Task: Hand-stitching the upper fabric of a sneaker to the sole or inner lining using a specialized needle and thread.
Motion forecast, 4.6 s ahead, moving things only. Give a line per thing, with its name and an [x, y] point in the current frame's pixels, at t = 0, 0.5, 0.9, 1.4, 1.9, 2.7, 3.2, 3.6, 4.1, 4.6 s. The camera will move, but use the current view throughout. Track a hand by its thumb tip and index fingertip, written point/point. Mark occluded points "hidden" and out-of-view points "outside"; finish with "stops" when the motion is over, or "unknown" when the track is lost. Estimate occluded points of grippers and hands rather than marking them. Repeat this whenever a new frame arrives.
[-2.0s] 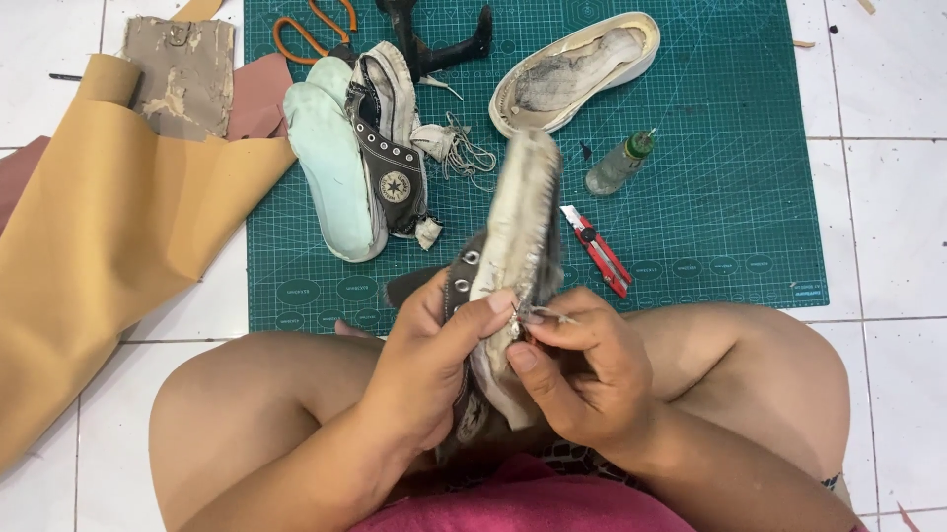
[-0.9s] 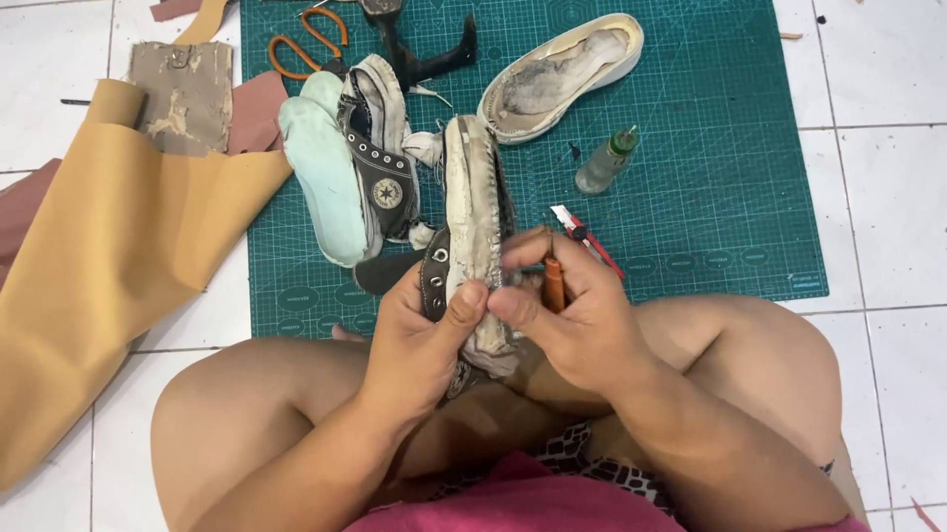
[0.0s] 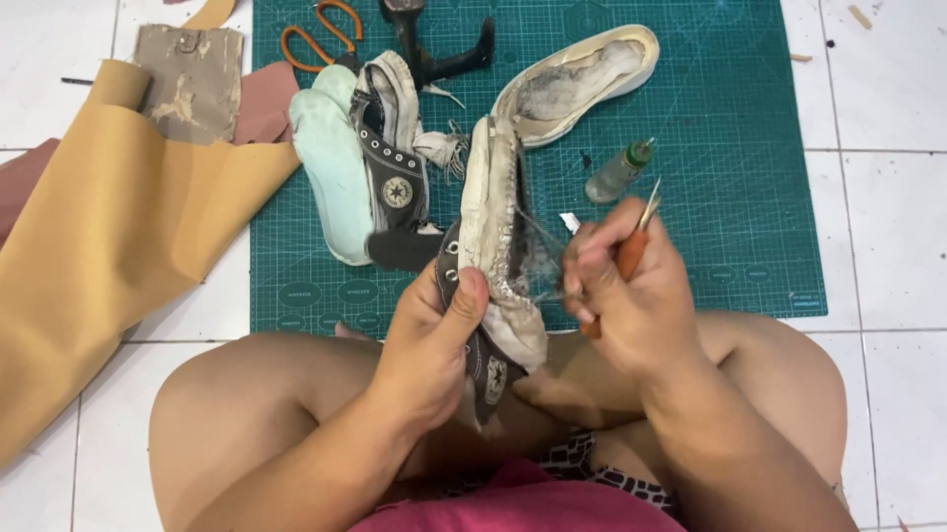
black canvas sneaker upper with frayed white edge: [485, 259] [481, 275] [484, 278] [456, 248] [424, 232] [440, 235] [454, 236] [462, 241] [455, 243] [464, 250]
orange-handled stitching awl: [630, 254] [587, 279] [616, 269] [668, 278] [559, 332] [558, 336] [552, 343] [555, 346] [621, 346] [581, 322]
left hand: [466, 264]/[483, 278] [479, 256]/[485, 255] [488, 268]/[490, 270] [493, 288]/[471, 243] [489, 303]/[460, 258] [488, 309]/[460, 258] [488, 306]/[470, 282] [490, 310]/[482, 267] [488, 305]/[472, 253] [495, 303]/[480, 252]
right hand: [586, 246]/[590, 246] [550, 277]/[530, 269] [556, 238]/[598, 295] [701, 224]/[708, 223] [544, 340]/[529, 300] [536, 339]/[523, 317] [532, 349]/[512, 332] [535, 353]/[506, 345] [652, 312]/[613, 284] [526, 323]/[528, 312]

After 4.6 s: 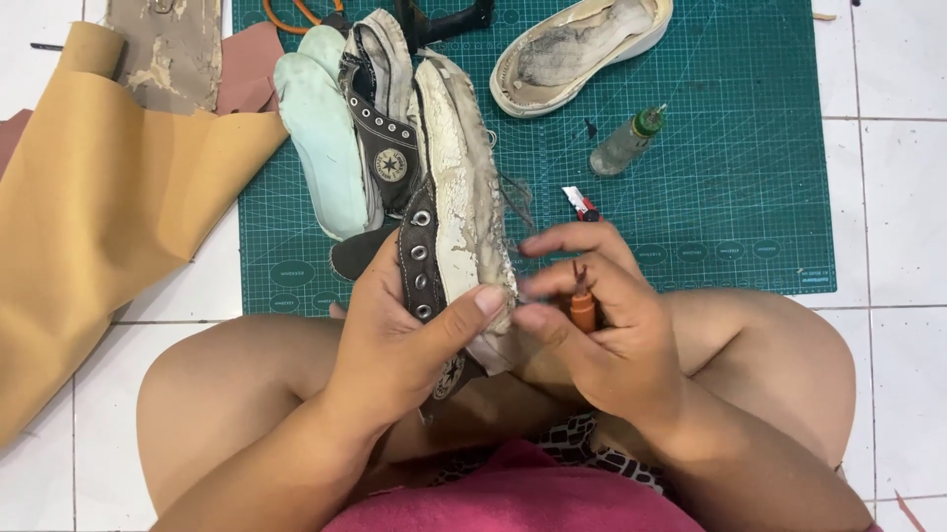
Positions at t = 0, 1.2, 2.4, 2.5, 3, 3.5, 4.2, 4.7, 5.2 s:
black canvas sneaker upper with frayed white edge: [456, 229] [474, 246] [414, 212] [416, 212] [430, 212] [466, 228] [481, 239] [452, 227] [429, 200]
orange-handled stitching awl: [583, 306] [641, 276] [562, 318] [563, 319] [559, 323] [563, 333] [592, 286] [621, 316] [558, 315]
left hand: [490, 288]/[474, 231] [495, 283]/[484, 227] [478, 294]/[433, 226] [477, 296]/[435, 226] [487, 301]/[444, 238] [512, 307]/[477, 238] [504, 291]/[494, 263] [486, 294]/[470, 237] [479, 292]/[452, 233]
right hand: [524, 308]/[526, 295] [620, 248]/[629, 285] [539, 325]/[529, 307] [540, 326]/[530, 310] [537, 328]/[527, 316] [575, 303]/[589, 316] [531, 301]/[550, 298] [621, 301]/[622, 279] [544, 326]/[535, 291]

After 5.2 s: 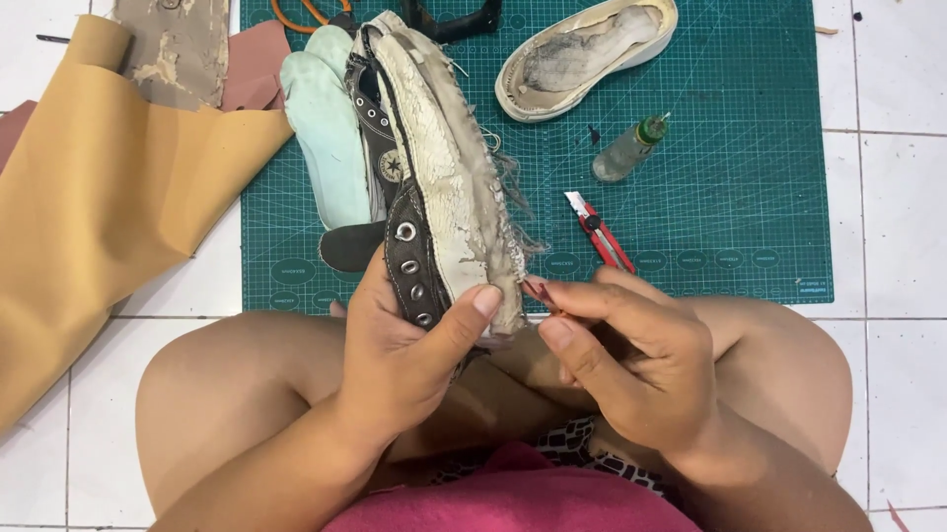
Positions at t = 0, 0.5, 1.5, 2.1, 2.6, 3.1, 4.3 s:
black canvas sneaker upper with frayed white edge: [441, 199] [458, 201] [478, 211] [466, 213] [474, 218] [472, 217] [546, 313]
orange-handled stitching awl: [565, 316] [568, 316] [572, 317] [559, 322] [565, 322] [558, 330] [879, 223]
left hand: [488, 292]/[462, 233] [496, 304]/[477, 263] [514, 321]/[495, 287] [502, 317]/[485, 274] [510, 323]/[497, 286] [520, 334]/[511, 310] [529, 366]/[527, 325]
right hand: [552, 326]/[543, 292] [556, 326]/[545, 297] [561, 325]/[561, 318] [550, 341]/[548, 310] [556, 337]/[559, 330] [554, 348]/[553, 345] outside

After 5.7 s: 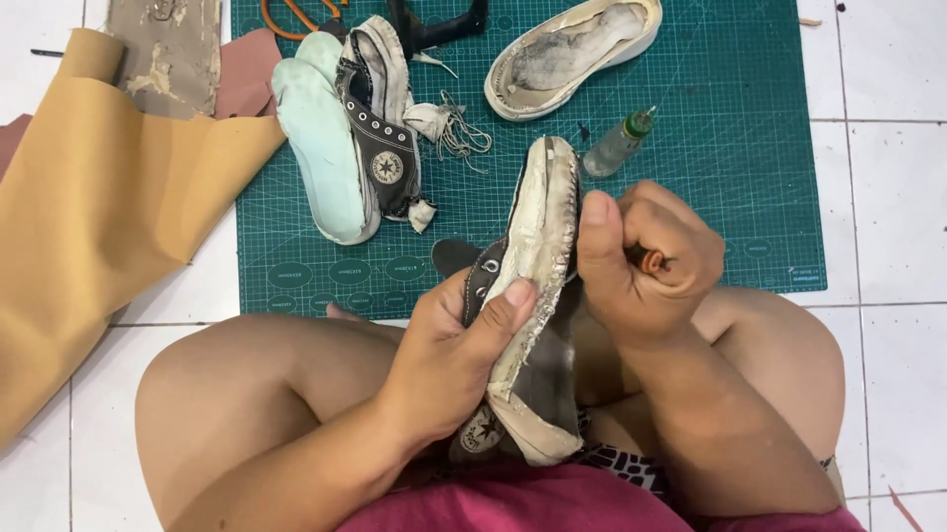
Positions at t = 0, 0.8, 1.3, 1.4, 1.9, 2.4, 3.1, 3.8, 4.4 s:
black canvas sneaker upper with frayed white edge: [524, 303] [439, 196] [446, 203] [448, 204] [445, 203] [466, 226] [484, 251] [456, 230] [458, 226]
orange-handled stitching awl: [651, 262] [572, 338] [537, 305] [537, 306] [533, 305] [532, 303] [770, 181] [593, 290] [527, 305]
left hand: [522, 290]/[522, 314] [456, 271]/[452, 284] [463, 278]/[451, 310] [463, 279]/[449, 310] [457, 278]/[454, 296] [468, 281]/[471, 292] [481, 287]/[492, 284] [454, 253]/[460, 239] [454, 255]/[469, 248]
right hand: [592, 202]/[628, 271] [573, 316]/[555, 307] [539, 323]/[516, 277] [539, 322]/[514, 280] [539, 323]/[513, 281] [538, 324]/[515, 282] [777, 177]/[757, 165] [553, 286]/[548, 282] [532, 317]/[514, 299]

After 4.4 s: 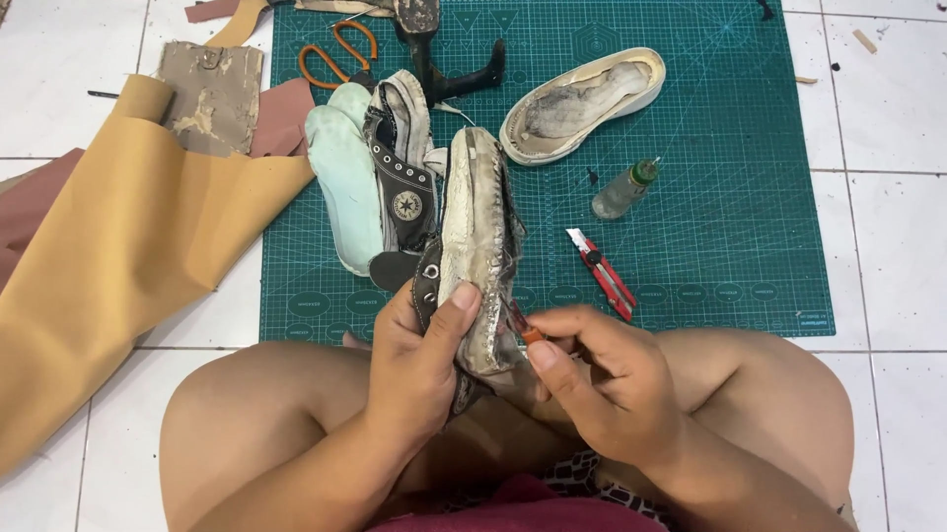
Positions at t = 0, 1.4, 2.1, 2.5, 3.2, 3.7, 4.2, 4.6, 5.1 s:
black canvas sneaker upper with frayed white edge: [471, 263] [491, 273] [517, 297] [526, 288] [526, 308] [548, 305] [547, 398] [500, 338] [472, 294]
orange-handled stitching awl: [534, 338] [541, 366] [581, 326] [616, 296] [645, 266] [635, 285] [662, 234] [621, 266] [591, 323]
left hand: [467, 290]/[480, 283] [503, 302]/[505, 312] [493, 308]/[500, 324] [530, 307]/[524, 320] [519, 297]/[527, 315] [575, 363]/[516, 247] [563, 340]/[565, 302] [455, 237]/[488, 206] [391, 250]/[391, 183]
right hand: [539, 350]/[522, 332] [549, 322]/[539, 326] [535, 333]/[538, 319] [574, 284]/[581, 326] [642, 254]/[618, 271] [608, 298]/[598, 305] [656, 185]/[651, 226] [614, 193]/[584, 204] [546, 304]/[531, 293]

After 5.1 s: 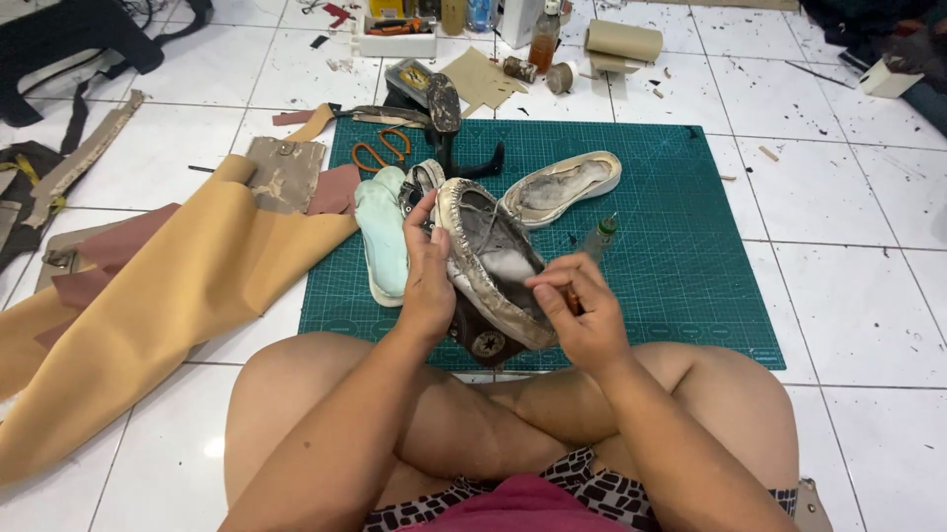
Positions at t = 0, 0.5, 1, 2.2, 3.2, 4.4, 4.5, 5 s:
black canvas sneaker upper with frayed white edge: [488, 270] [494, 281] [494, 277] [490, 294] [489, 312] [485, 313] [488, 309] [500, 266]
orange-handled stitching awl: [573, 299] [538, 329] [546, 326] [529, 307] [513, 293] hidden hidden [545, 267]
left hand: [437, 231]/[436, 196] [445, 257]/[432, 203] [451, 249]/[445, 187] [476, 255]/[460, 211] [430, 330]/[427, 334] outside outside [486, 222]/[467, 210]
right hand: [540, 285]/[529, 279] [500, 323]/[502, 303] [513, 320]/[513, 286] [498, 304]/[508, 265] [497, 291]/[505, 269] [494, 290]/[503, 269] [494, 289]/[503, 267] [508, 269]/[520, 240]

